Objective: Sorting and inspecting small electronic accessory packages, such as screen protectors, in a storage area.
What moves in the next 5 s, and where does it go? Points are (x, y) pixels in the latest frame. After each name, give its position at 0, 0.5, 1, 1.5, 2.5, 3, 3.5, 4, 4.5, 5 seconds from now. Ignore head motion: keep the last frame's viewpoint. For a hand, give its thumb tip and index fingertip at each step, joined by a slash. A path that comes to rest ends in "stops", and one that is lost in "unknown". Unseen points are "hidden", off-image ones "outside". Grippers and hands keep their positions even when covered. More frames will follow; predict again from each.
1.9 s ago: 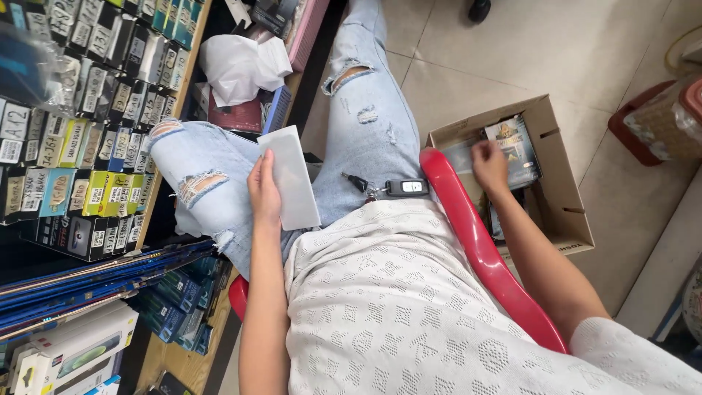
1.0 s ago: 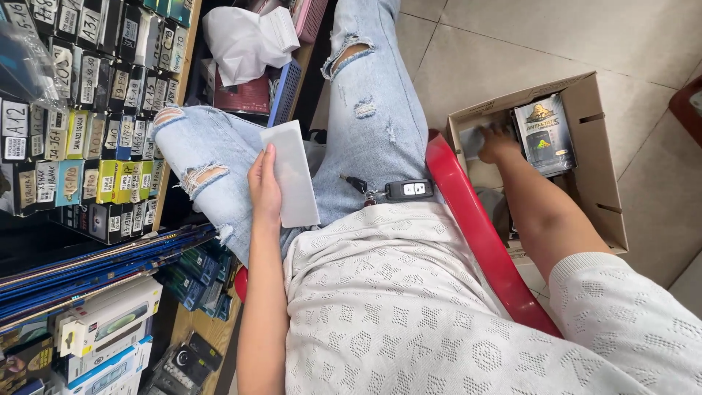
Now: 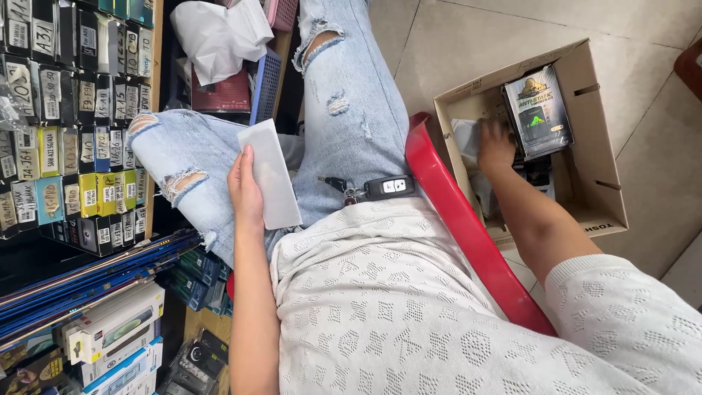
white-sleeved screen protector stack: (270, 174) (271, 176) (269, 175) (269, 165) (272, 197) (285, 192) (290, 192) (285, 190) (198, 181) (175, 198)
small bunch of translucent-sleeved screen protectors: (468, 138) (473, 144) (473, 149) (514, 116) (279, 210) (292, 200) (291, 199) hidden hidden hidden
Super Glass box with shiny front: (535, 179) (535, 179) (535, 179) (535, 179) (505, 186) (537, 190) (494, 118) (397, 26) (251, 105) (266, 100)
left hand: (249, 151)/(265, 152) (250, 152)/(266, 155) (246, 151)/(259, 147) (240, 153)/(268, 128) (257, 172)/(283, 135) (264, 160)/(272, 131) (265, 157)/(276, 132) (260, 163)/(269, 140) (165, 178)/(152, 171) (136, 209)/(132, 203)
right hand: (484, 158)/(486, 125) (481, 165)/(505, 132) (484, 154)/(490, 148) (508, 125)/(526, 114) (501, 198)/(508, 198) (509, 184)/(510, 170) (490, 116)/(502, 108) (410, 20)/outside (257, 90)/(270, 67) (265, 85)/(281, 58)

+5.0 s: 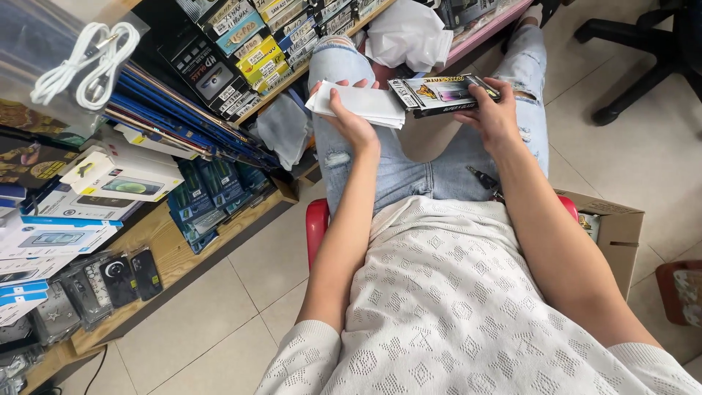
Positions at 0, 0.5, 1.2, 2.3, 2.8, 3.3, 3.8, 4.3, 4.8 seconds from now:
left hand: (330, 87)/(318, 82) (321, 90)/(311, 90) (338, 84)/(316, 84) (397, 80)/(399, 66) (402, 82)/(400, 70) (398, 82)/(401, 67) (401, 82)/(401, 64) (404, 82)/(402, 69) (414, 87)/(404, 74)
right hand: (473, 84)/(488, 77) (455, 93)/(471, 87) (455, 93)/(467, 92) (468, 87)/(466, 95) stops

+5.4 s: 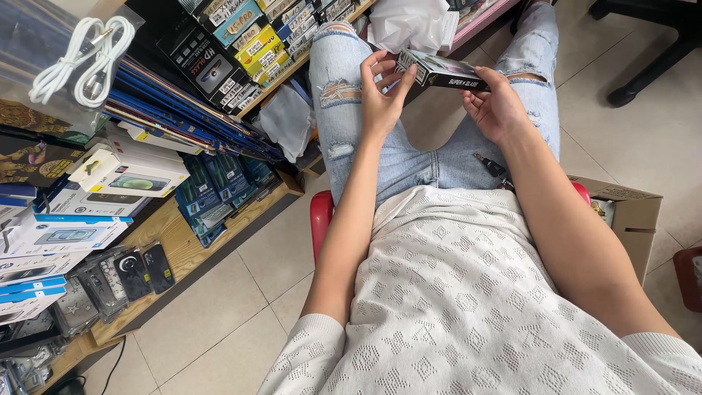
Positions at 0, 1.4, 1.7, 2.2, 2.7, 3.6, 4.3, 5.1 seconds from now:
Super Glass box with shiny front: (441, 71) (464, 57) (511, 48) (672, 161) (605, 240) (606, 233) stops
black HD Glass box: (204, 66) (204, 66) (204, 66) (204, 66) (204, 66) (204, 66) (200, 73) (409, 86)
left hand: (413, 72)/(387, 54) (413, 77)/(406, 72) (411, 72)/(412, 67) (414, 72)/(417, 72) (414, 76)/(414, 72) (266, 102)/(280, 104) (210, 87)/(241, 94) (364, 107)/(372, 121)
right hand: (477, 69)/(476, 72) (479, 60)/(506, 43) (543, 43)/(545, 38) (651, 201)/(653, 190) (576, 259)/(556, 265) (554, 180)/(557, 198) (579, 179)/(576, 185) (495, 39)/(469, 49)

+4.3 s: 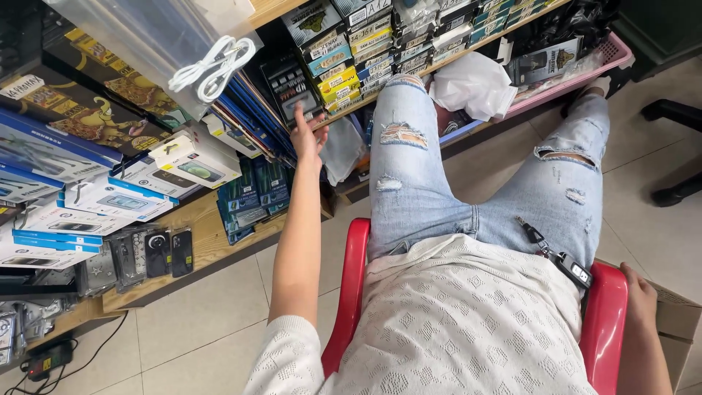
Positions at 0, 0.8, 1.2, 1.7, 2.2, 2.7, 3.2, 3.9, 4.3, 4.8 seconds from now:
black HD Glass box: (293, 91) (477, 140) (513, 144) (516, 150) (512, 152) (518, 156) (512, 159) (514, 131) (499, 120) (505, 116)
left hand: (299, 104)/(319, 115) (433, 148)/(436, 162) (472, 124)/(478, 134) (479, 136)/(477, 130) (469, 149)/(477, 138) (479, 157)/(481, 148) (476, 159)/(475, 158) (478, 138)/(485, 136) (476, 133)/(492, 133) (470, 125)/(484, 132)
right hand: (623, 265)/(618, 271) (568, 116)/(539, 120) (580, 136)/(567, 135) (585, 138)/(571, 137) (584, 138)/(563, 140) (594, 140)/(569, 145) (592, 139)/(566, 146) (525, 143)/(588, 72) (474, 128)/(530, 68) (497, 103)/(570, 27)

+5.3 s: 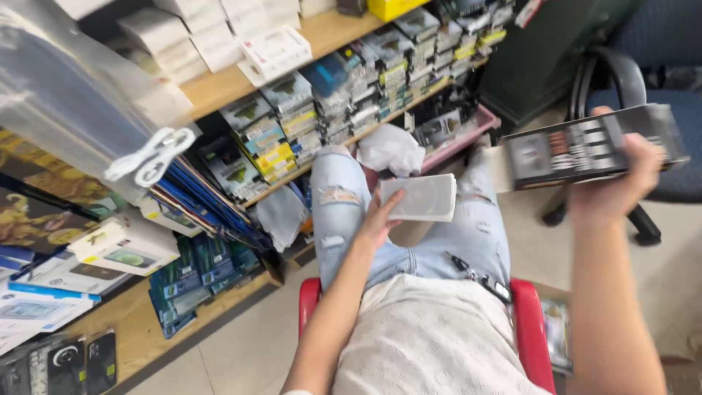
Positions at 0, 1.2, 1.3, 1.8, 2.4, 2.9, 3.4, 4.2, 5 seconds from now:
stack of white-sleeved HD Glass protectors: (418, 199) (423, 215) (423, 218) (421, 223) (414, 224) (417, 216) (422, 222) (426, 222) (420, 227)
black HD Glass screen protector with red graphic: hidden hidden hidden hidden hidden hidden hidden (465, 179) (443, 195)
left hand: (401, 191)/(395, 185) (409, 195)/(399, 192) (410, 195)/(402, 195) (402, 184)/(405, 198) (416, 205)/(403, 183) (410, 200)/(413, 185) (430, 209)/(430, 218) (438, 210)/(432, 219) (431, 202)/(431, 215)
right hand: (632, 141)/(630, 151) (533, 301)/(539, 297) (547, 244)/(553, 243) (415, 199)/(422, 197) (431, 200)/(432, 190) (448, 187)/(451, 178) (450, 181)/(445, 187) (458, 172)/(453, 183) (466, 175)/(461, 183)

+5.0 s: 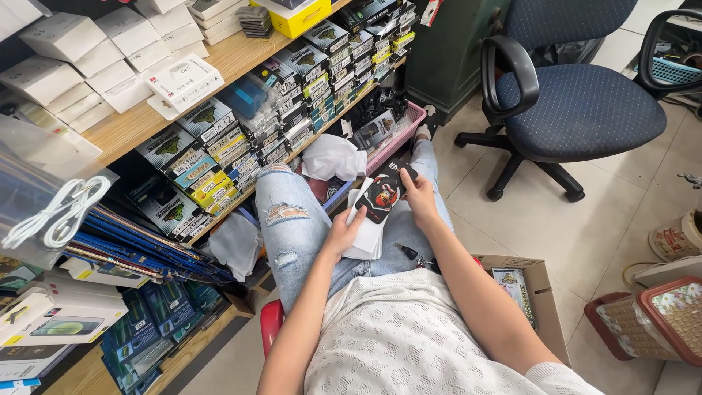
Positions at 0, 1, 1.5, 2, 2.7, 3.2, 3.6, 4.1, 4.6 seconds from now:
black HD Glass screen protector with red graphic: (383, 193) (378, 192) (376, 187) (375, 192) (375, 189) (365, 181) (358, 177) (372, 185) (373, 185)
left hand: (370, 202)/(373, 214) (369, 202)/(369, 218) (361, 202)/(363, 214) (363, 201)/(365, 216) (363, 200)/(366, 215) (350, 198)/(356, 210) (346, 194)/(353, 208) (358, 198)/(362, 213) (358, 198)/(362, 211)
right hand: (402, 170)/(400, 178) (397, 171)/(399, 151) (361, 206)/(352, 195) (378, 185)/(387, 156) (386, 176)/(392, 154) (359, 211)/(350, 199) (363, 212)/(356, 213) (388, 178)/(391, 157) (368, 196)/(368, 170)

